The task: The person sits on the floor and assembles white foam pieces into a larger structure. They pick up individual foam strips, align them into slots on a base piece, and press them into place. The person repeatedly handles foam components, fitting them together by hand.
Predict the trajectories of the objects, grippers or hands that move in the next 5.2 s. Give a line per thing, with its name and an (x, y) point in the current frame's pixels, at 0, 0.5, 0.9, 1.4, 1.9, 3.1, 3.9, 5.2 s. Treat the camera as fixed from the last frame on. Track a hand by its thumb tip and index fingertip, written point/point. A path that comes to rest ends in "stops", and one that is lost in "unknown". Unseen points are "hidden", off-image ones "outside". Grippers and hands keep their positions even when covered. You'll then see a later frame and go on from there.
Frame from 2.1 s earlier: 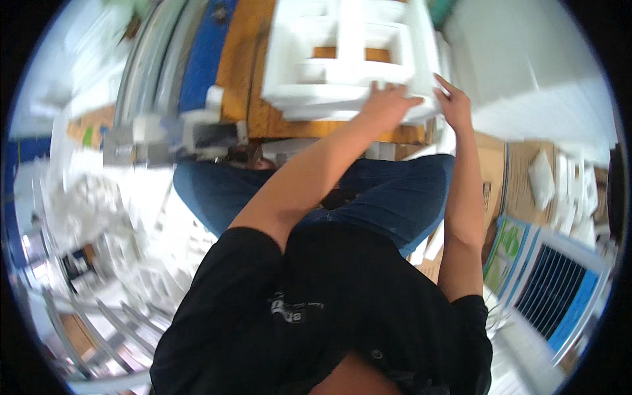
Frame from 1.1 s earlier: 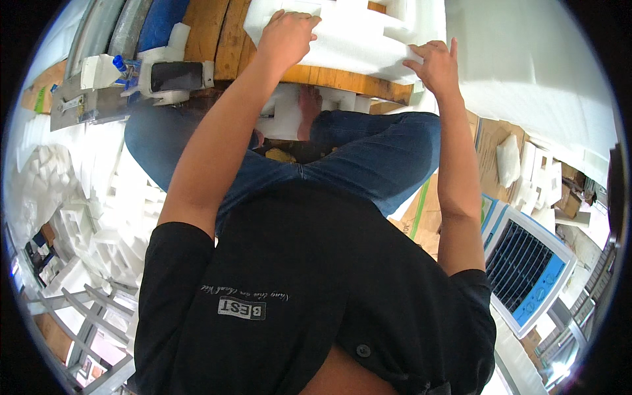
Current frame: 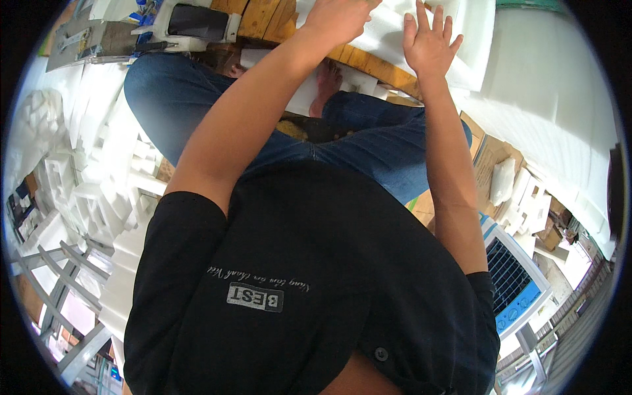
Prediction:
white foam frame assembly: (400, 25) (393, 13) (389, 10) (395, 6) (393, 8) (402, 7) outside outside
left hand: (365, 16)/outside outside outside outside outside outside outside outside
right hand: (409, 19)/(423, 2) (408, 20)/(422, 3) (409, 21)/(423, 4) (409, 20)/(422, 5) (411, 14)/(424, 2) (385, 7)/outside (377, 5)/outside outside

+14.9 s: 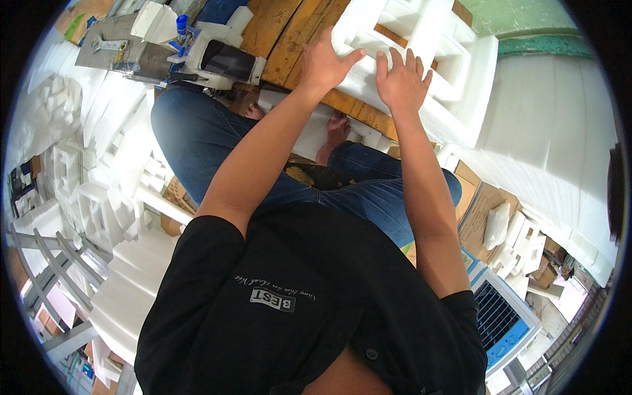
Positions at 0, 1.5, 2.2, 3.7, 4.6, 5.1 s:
left hand: (364, 56)/(335, 31) (367, 55)/(338, 30) outside (326, 34)/(314, 25) (356, 62)/(327, 24) (358, 62)/(327, 17)
right hand: (380, 56)/(395, 49) (390, 64)/(408, 50) (388, 66)/(405, 54) (389, 66)/(406, 57) stops

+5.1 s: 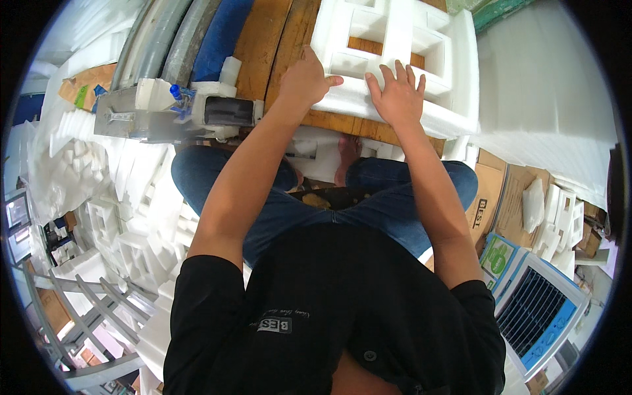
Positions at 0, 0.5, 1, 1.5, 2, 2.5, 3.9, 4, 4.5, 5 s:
left hand: (342, 83)/(302, 48) (343, 81)/(303, 48) (340, 80)/(303, 61) (342, 77)/(308, 64) (341, 78)/(310, 65) (339, 78)/(312, 64) (336, 79)/(305, 62) (338, 78)/(308, 62) (327, 78)/(297, 64) (323, 75)/(294, 61)
right hand: (368, 78)/(385, 67) (347, 72)/(360, 55) (347, 74)/(361, 57) (347, 74)/(361, 58) (347, 74)/(362, 59) (347, 73)/(362, 58) (405, 79)/(419, 70) (410, 78)/(420, 69) (415, 143)/(431, 135) (452, 138)/(466, 130)

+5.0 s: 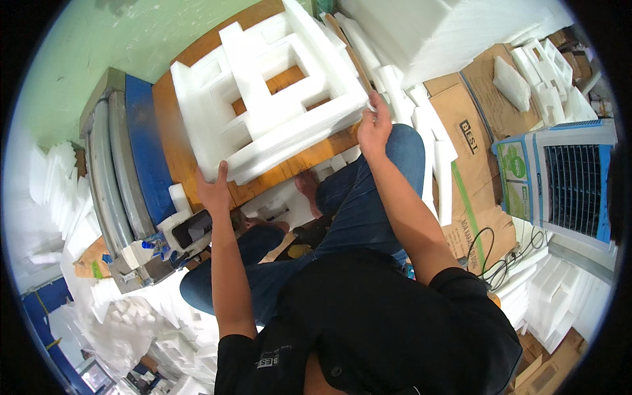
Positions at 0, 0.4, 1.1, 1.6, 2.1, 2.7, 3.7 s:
left hand: (225, 161)/(204, 163) (218, 164)/(198, 169) (217, 165)/(201, 166) (222, 163)/(200, 163) (226, 159)/(207, 160) (188, 149)/(209, 142) (222, 151)/(215, 149)
right hand: (367, 112)/(373, 93) (355, 114)/(364, 91) (334, 105)/(355, 89) (339, 104)/(357, 86) (391, 67)/(370, 62) (365, 62)/(351, 71) (359, 79)/(364, 75)

